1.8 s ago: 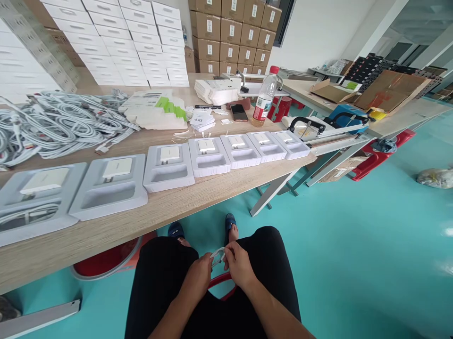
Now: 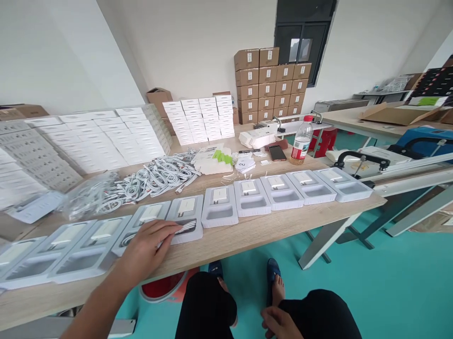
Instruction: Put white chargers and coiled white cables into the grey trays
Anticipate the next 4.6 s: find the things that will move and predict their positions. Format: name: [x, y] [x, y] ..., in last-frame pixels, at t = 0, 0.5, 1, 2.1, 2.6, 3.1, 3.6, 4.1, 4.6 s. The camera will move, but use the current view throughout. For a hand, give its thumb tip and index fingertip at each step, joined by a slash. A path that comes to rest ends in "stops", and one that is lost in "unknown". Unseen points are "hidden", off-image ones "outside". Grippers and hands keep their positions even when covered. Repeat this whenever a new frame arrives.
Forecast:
coiled white cable: hidden hidden hidden outside [277, 305] [269, 301] [268, 307] [266, 310] [263, 303]
left hand: [174, 235]/[183, 228] [182, 240]/[188, 238] [178, 204]/[180, 204] [265, 316]/[264, 335] [278, 314]/[280, 315] [268, 299]/[264, 323] [267, 299]/[262, 315] [267, 301]/[266, 317] [268, 312]/[266, 292]
right hand: [260, 311]/[262, 318] [260, 311]/[262, 319] [259, 299]/[257, 290] [280, 306]/outside [283, 286]/[267, 289] [280, 299]/[272, 284] [275, 300]/[276, 312] [271, 302]/[268, 310] [278, 302]/[272, 301]

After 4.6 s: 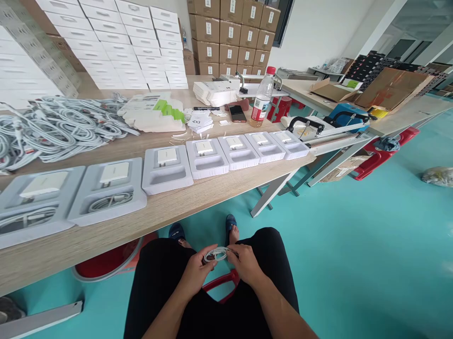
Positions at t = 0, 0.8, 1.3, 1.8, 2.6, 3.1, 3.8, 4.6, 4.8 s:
coiled white cable: [217, 254] [219, 258] [217, 256] [165, 199] [164, 179] stops
left hand: [220, 260]/[219, 245] [220, 257]/[225, 256] [219, 255]/[223, 251] [155, 209]/[161, 191] [165, 194]/[174, 186] [52, 144]/[54, 143] [219, 274]/[216, 276] [219, 253]/[213, 268] [213, 248]/[207, 266]
right hand: [229, 250]/[224, 250] [226, 249]/[224, 254] [221, 249]/[226, 240] [223, 246]/[222, 253] [218, 255]/[218, 260] [222, 240]/[219, 235] [241, 240]/[221, 248] [232, 247]/[227, 239] [228, 254]/[225, 258]

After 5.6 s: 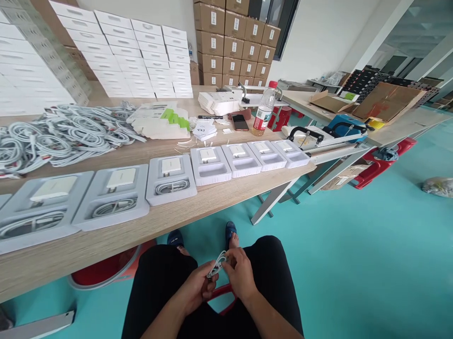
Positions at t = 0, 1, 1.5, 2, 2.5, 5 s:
coiled white cable: [218, 264] [213, 265] [217, 265] [214, 264] [220, 236] [212, 174]
left hand: [218, 257]/[218, 268] [214, 262]/[213, 263] [216, 264]/[217, 266] [217, 260]/[218, 259] [203, 240]/[215, 227] [170, 232]/[176, 239]
right hand: [223, 261]/[224, 254] [225, 267]/[219, 271] [224, 260]/[224, 265] [221, 264]/[224, 250] [231, 246]/[226, 251] [229, 245]/[220, 251]

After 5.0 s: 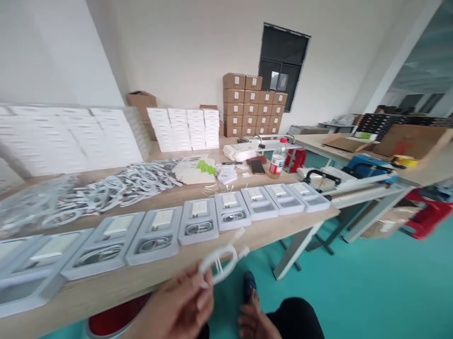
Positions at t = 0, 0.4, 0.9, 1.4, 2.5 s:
coiled white cable: [219, 265] [242, 322] [243, 326] [245, 321] [240, 330]
left hand: [203, 269]/[206, 278] [237, 314]/[231, 335] [239, 316]/[238, 328] [241, 324]/outside [239, 327]/outside
right hand: [252, 299]/[242, 307] [256, 315]/[250, 298] [250, 314]/[251, 326] [258, 329]/[255, 299] [250, 331]/[247, 335]

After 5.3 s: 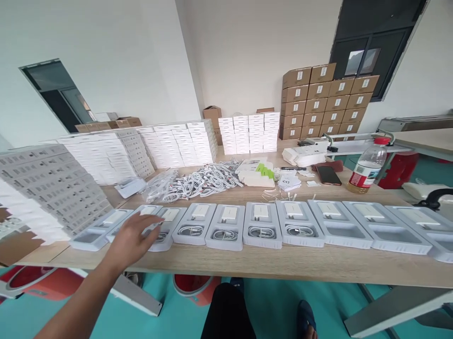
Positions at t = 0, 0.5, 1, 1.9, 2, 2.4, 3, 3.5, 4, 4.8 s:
coiled white cable: hidden hidden [273, 287] outside outside outside outside outside outside outside
left hand: [163, 226]/[167, 220] [194, 187]/[192, 184] [255, 298]/[256, 302] outside outside outside outside outside outside outside

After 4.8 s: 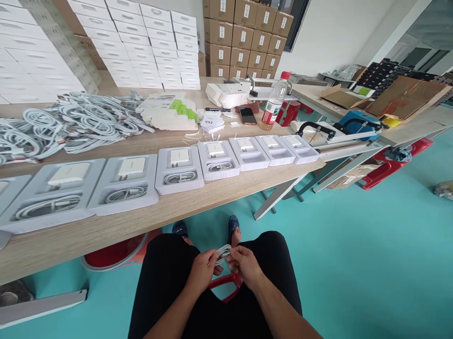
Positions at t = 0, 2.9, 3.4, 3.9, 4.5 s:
coiled white cable: [223, 252] outside outside outside hidden
coiled white cable: hidden hidden hidden [112, 225] [220, 258]
left hand: [220, 251]/[223, 255] outside outside [115, 202]/[124, 201] [215, 252]/[216, 262]

